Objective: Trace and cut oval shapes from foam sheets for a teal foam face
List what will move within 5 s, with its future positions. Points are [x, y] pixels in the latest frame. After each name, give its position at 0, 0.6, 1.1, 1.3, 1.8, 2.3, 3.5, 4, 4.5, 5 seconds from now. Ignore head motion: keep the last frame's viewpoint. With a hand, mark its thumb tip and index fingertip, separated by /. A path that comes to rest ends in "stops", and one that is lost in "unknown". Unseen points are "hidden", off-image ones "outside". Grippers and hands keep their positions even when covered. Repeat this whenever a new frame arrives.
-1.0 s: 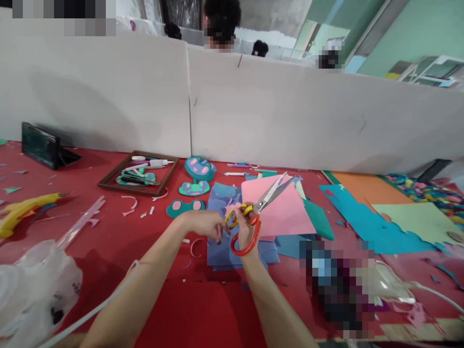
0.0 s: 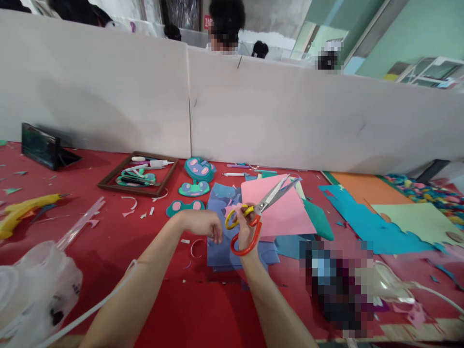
scissors with red and yellow handles: [256, 210] [256, 210] [259, 210] [260, 209] [259, 210] [246, 208] [228, 211] [228, 211] stops
small pink foam piece: [238, 207] [237, 206] [237, 205] [237, 208] [236, 210] [225, 189] [222, 178] [226, 180] stops
left hand: [212, 233]/[219, 242] [231, 211]/[230, 211] [232, 207]/[232, 207] [232, 210]/[232, 211] [237, 215]/[235, 213] [226, 191]/[224, 191] [219, 184]/[216, 179] [224, 185]/[219, 180] [225, 187]/[221, 181] [227, 191]/[224, 180]
right hand: [239, 208]/[244, 209] [239, 208]/[244, 209] [243, 206]/[244, 208] [243, 206]/[245, 207] [242, 208]/[247, 207] [236, 209]/[235, 207] [220, 215]/[220, 221] [222, 213]/[220, 218] [224, 213]/[220, 218] [226, 213]/[223, 218]

